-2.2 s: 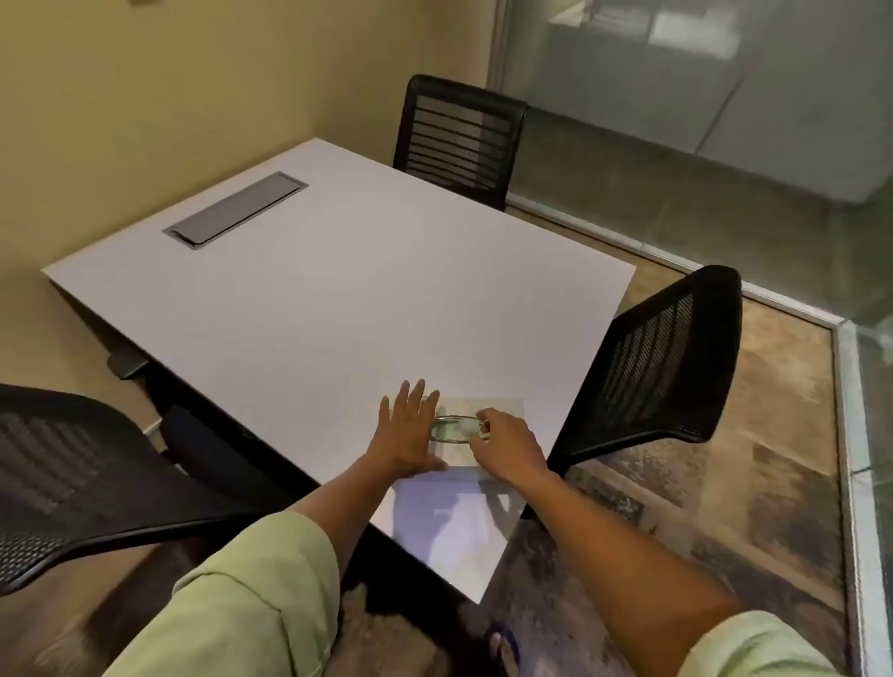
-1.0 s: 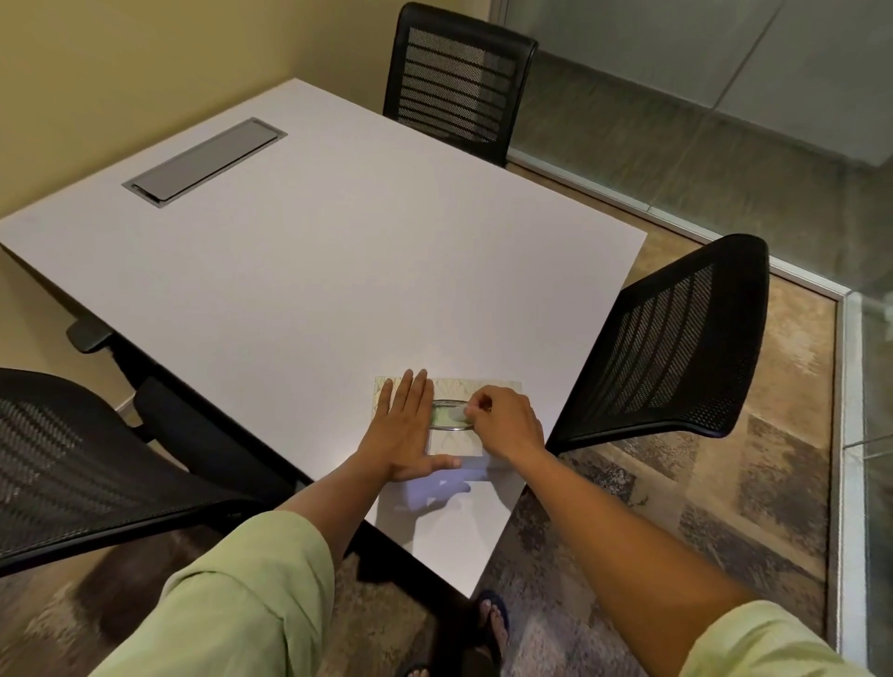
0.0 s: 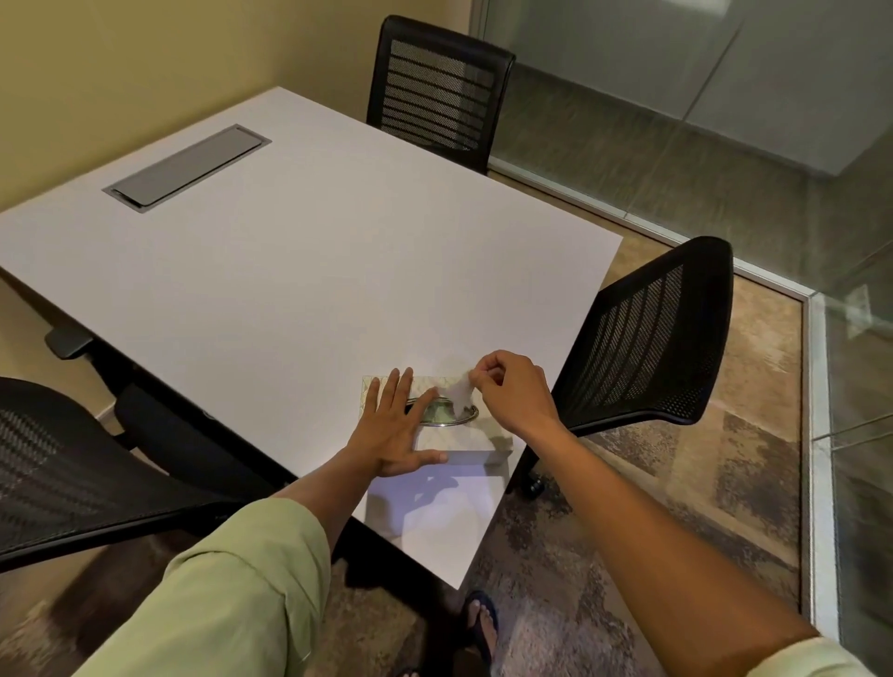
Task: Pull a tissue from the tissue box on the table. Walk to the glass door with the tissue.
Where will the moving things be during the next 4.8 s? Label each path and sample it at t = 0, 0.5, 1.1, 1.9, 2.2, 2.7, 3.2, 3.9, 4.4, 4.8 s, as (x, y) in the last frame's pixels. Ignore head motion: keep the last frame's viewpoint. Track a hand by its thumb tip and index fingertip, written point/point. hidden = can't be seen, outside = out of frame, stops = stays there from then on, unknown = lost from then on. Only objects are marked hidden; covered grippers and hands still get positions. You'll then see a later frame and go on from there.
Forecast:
white tissue: (462, 394) (471, 398) (527, 437) (723, 528) (838, 592) outside outside outside hidden hidden
left hand: (447, 451)/(429, 384) (449, 454)/(422, 382) (499, 382)/(519, 395) (717, 468)/(734, 498) (886, 544)/(891, 572) outside outside outside outside outside
right hand: (475, 371)/(474, 377) (489, 358)/(483, 355) (516, 382)/(512, 376) (771, 495)/(751, 503) outside outside outside unknown

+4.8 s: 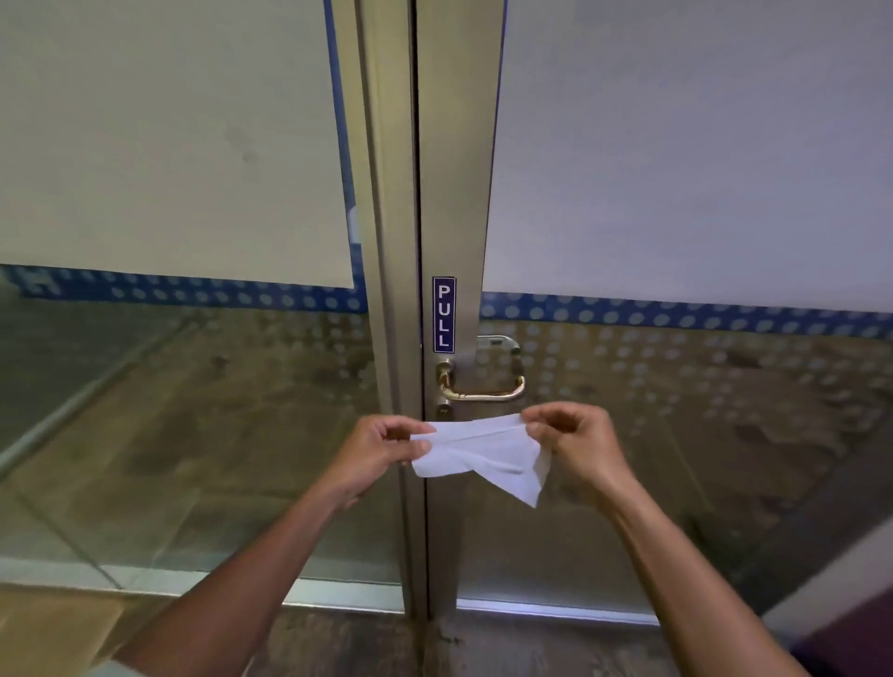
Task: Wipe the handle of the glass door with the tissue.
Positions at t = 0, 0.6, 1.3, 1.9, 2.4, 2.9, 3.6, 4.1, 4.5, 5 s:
white tissue: (481, 452) (490, 447) (488, 456) (509, 464) (496, 456) (483, 434) (443, 355) (429, 375) (433, 383) (437, 387)
left hand: (429, 446)/(436, 427) (438, 417)/(443, 421) (487, 388)/(495, 403) (515, 416)/(514, 416) (502, 426)/(503, 426) (423, 335)/(422, 327) (422, 336)/(433, 285) stops
right hand: (528, 426)/(520, 411) (539, 441)/(534, 440) (493, 458)/(482, 446) (513, 439)/(519, 416) (504, 439)/(493, 433) (489, 421)/(485, 412) (449, 360)/(445, 348) (434, 380)/(430, 381) (441, 378)/(441, 374) (444, 393)/(446, 379)

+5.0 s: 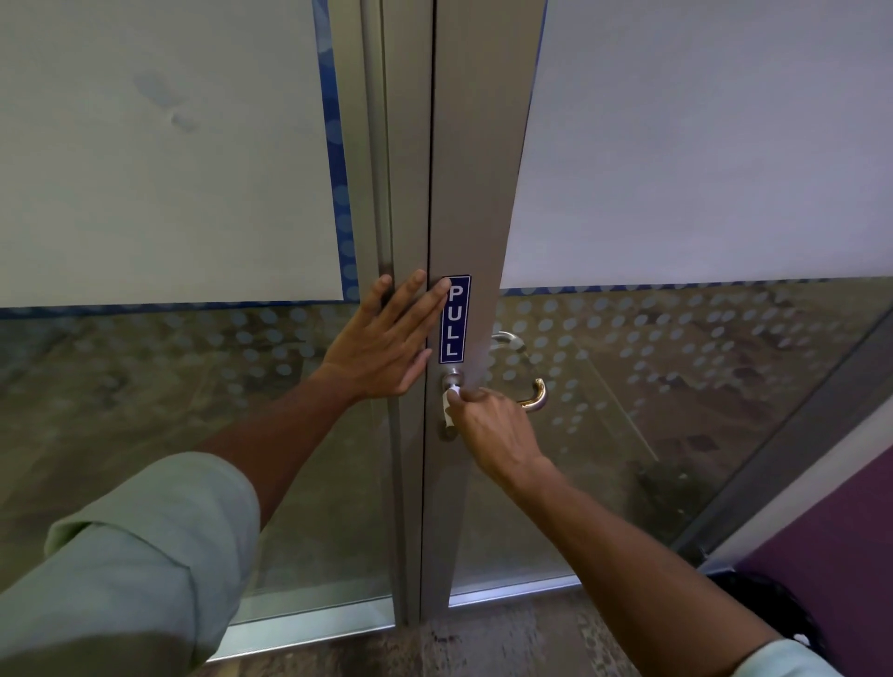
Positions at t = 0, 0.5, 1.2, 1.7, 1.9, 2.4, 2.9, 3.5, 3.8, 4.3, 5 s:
white tissue: (451, 405) (469, 418) (514, 419) (531, 401) (536, 395) (575, 439) (496, 388) (448, 383) (446, 400) (468, 416) (532, 387)
right hand: (461, 412)/(458, 393) (493, 431)/(468, 400) (535, 414)/(506, 394) (545, 413)/(520, 394) (557, 395)/(529, 387) (572, 442)/(567, 441) (512, 398)/(492, 377) (459, 390)/(455, 387) (454, 386)/(457, 389) (489, 415)/(464, 397) (541, 384)/(529, 383)

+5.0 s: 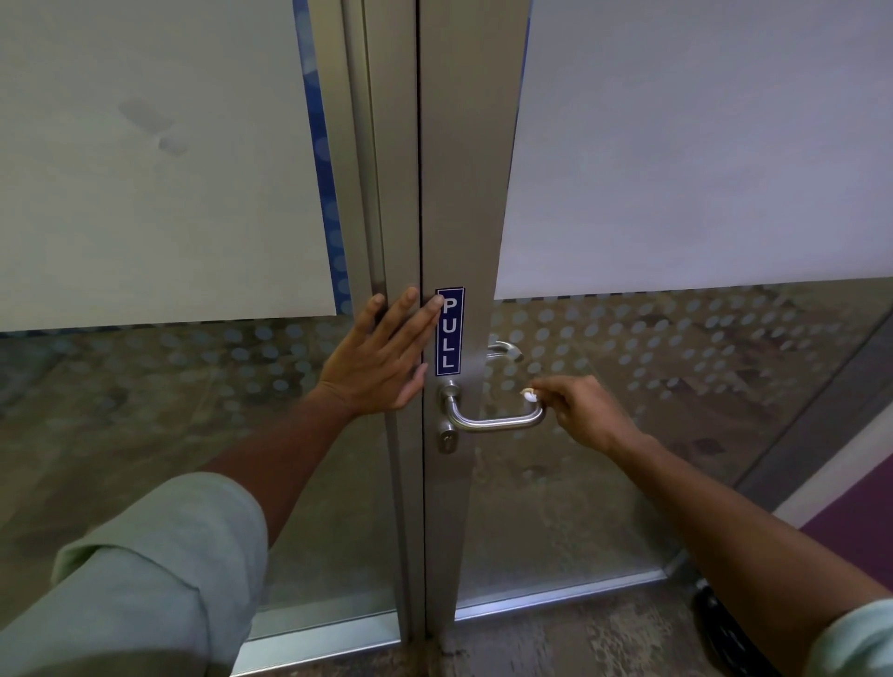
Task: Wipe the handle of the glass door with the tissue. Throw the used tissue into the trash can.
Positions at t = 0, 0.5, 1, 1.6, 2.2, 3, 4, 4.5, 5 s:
white tissue: (530, 396) (507, 457) (438, 421) (473, 434) (521, 421) (542, 398) (626, 437) (702, 507) (807, 630)
left hand: (426, 358)/(434, 299) (424, 358)/(433, 299) (426, 357)/(435, 299) (426, 359)/(433, 300) (423, 357)/(430, 298) (424, 357)/(431, 299) (458, 403)/(477, 347) (566, 536)/(573, 482) (673, 592)/(655, 561)
right hand: (539, 393)/(526, 393) (513, 464)/(500, 456) (441, 433)/(433, 418) (477, 445)/(468, 433) (530, 435)/(515, 417) (544, 407)/(534, 392) (623, 452)/(620, 433) (699, 513)/(692, 500) (810, 639)/(793, 616)

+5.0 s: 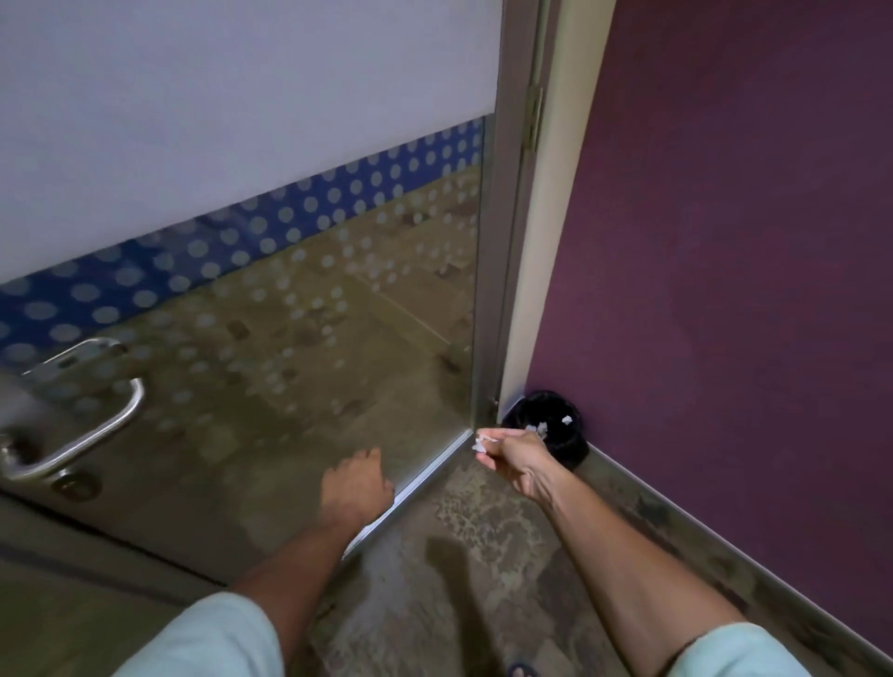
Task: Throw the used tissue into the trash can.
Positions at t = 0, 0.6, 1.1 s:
white tissue: (483, 444) (586, 426) (592, 417)
left hand: (389, 478)/(376, 459) (507, 453)/(492, 439) (524, 425)/(516, 413)
right hand: (484, 450)/(474, 439) (585, 427)/(582, 428) (589, 422)/(589, 421)

